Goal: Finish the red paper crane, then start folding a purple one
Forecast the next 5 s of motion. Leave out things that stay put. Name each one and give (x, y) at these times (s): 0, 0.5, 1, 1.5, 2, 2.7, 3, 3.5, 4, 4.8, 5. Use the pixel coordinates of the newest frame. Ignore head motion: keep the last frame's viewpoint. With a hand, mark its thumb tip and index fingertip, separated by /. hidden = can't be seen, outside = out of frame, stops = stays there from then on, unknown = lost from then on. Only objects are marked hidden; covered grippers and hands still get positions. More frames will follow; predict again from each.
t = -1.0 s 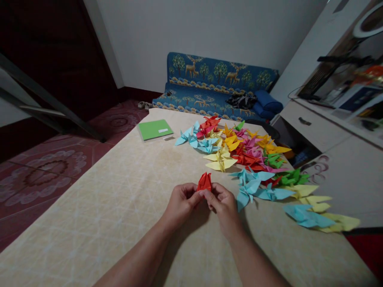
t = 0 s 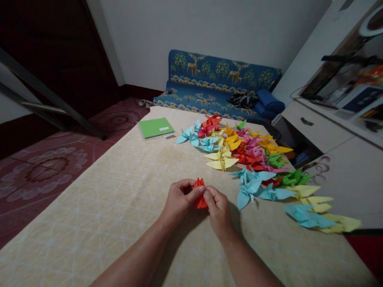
red paper crane: (200, 194) (196, 200) (193, 202) (208, 184) (208, 183) (209, 184) (208, 182) (204, 185) (200, 187) (207, 194) (207, 197)
left hand: (206, 186)/(203, 191) (200, 185)/(196, 196) (194, 179)/(186, 198) (207, 189)/(201, 183) (207, 190)/(200, 186) (205, 184)/(205, 183) (202, 182)/(206, 184) (198, 180)/(202, 181) (203, 183)/(199, 184) (207, 195)/(205, 194) (208, 197)/(207, 196)
right hand: (205, 190)/(205, 202) (199, 195)/(204, 207) (197, 198)/(203, 211) (211, 186)/(211, 186) (211, 187)/(214, 186) (211, 190)/(208, 188) (211, 189)/(206, 186) (210, 193)/(197, 185) (212, 196)/(204, 194) (213, 189)/(211, 186) (214, 189)/(213, 194)

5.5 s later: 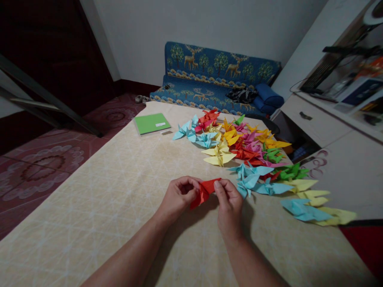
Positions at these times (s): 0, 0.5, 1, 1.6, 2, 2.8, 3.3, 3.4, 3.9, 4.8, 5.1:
red paper crane: (204, 191) (205, 190) (207, 192) (202, 192) (201, 190) (201, 185) (201, 185) (201, 185) (200, 188) (200, 183) (199, 180)
left hand: (204, 191)/(200, 191) (206, 188)/(201, 190) (207, 190)/(202, 192) (202, 189)/(199, 191) (202, 187)/(200, 188) (196, 180)/(193, 180) (191, 178)/(189, 179) (191, 179)/(189, 180) (189, 185)/(192, 183) (201, 185)/(198, 168) (200, 182)/(196, 171)
right hand: (216, 182)/(214, 189) (211, 185)/(211, 186) (212, 182)/(211, 187) (204, 186)/(204, 190) (206, 185)/(208, 190) (210, 184)/(212, 182) (215, 181)/(217, 181) (215, 181)/(217, 182) (216, 188)/(211, 186) (215, 182)/(215, 178) (214, 186)/(216, 179)

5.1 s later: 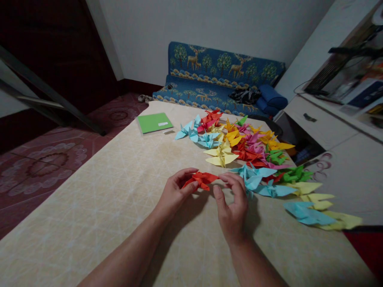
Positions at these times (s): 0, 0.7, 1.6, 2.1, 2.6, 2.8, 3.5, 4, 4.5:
red paper crane: (201, 180) (199, 185) (197, 189) (195, 193) (195, 193) (195, 193) (201, 190) (202, 185) (201, 184)
left hand: (202, 182)/(199, 172) (204, 186)/(202, 177) (205, 188)/(203, 186) (206, 189)/(203, 193) (205, 189)/(203, 193) (205, 188)/(202, 194) (208, 192)/(204, 180) (202, 183)/(196, 181) (193, 177)/(189, 173)
right hand: (216, 187)/(218, 180) (208, 190)/(208, 190) (209, 191)/(206, 186) (209, 192)/(202, 187) (206, 191)/(201, 189) (205, 189)/(204, 190) (214, 186)/(210, 191) (212, 185)/(222, 178) (214, 183)/(217, 181)

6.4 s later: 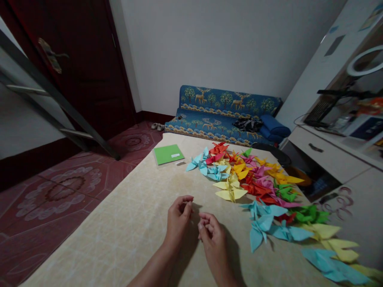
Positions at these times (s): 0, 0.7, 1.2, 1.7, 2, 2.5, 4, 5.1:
clear plastic packet of origami paper: (169, 155) (169, 157) (169, 160) (175, 213) (171, 216) (174, 214) (183, 206) (185, 208)
right hand: (201, 223)/(199, 216) (198, 225)/(195, 224) (198, 226)/(195, 225) (200, 224)/(195, 222) (199, 223)/(195, 227) (202, 220)/(203, 227) (203, 229)/(200, 224) (190, 230)/(184, 228)

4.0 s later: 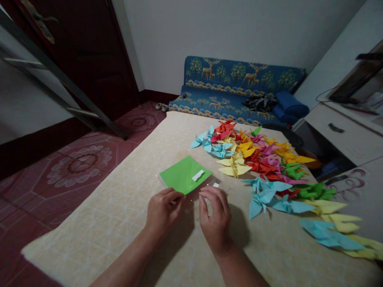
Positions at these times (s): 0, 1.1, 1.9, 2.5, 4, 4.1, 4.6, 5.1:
clear plastic packet of origami paper: (186, 177) (187, 179) (187, 180) (186, 180) (189, 187) stops
right hand: (204, 197)/(202, 192) (192, 198)/(187, 196) (194, 201)/(185, 204) (190, 203)/(184, 205) (200, 259)/(218, 275) (194, 237)/(209, 250) (197, 211)/(194, 214) (195, 211)/(190, 212)

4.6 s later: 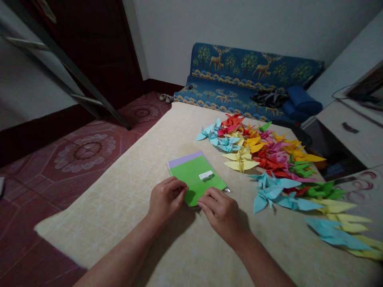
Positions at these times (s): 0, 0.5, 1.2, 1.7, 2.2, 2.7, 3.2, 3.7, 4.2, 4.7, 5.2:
green paper sheet: hidden hidden hidden hidden (197, 178) (198, 178) (211, 198) (245, 249) (242, 248) stops
right hand: (202, 202)/(199, 205) (200, 202)/(195, 202) (197, 201)/(195, 203) (199, 198)/(196, 201) (195, 205)/(191, 201) (194, 201)/(192, 205) (219, 227)/(215, 229) (218, 235)/(221, 241) (194, 203)/(192, 198) (194, 201)/(192, 198) (195, 197)/(193, 200)

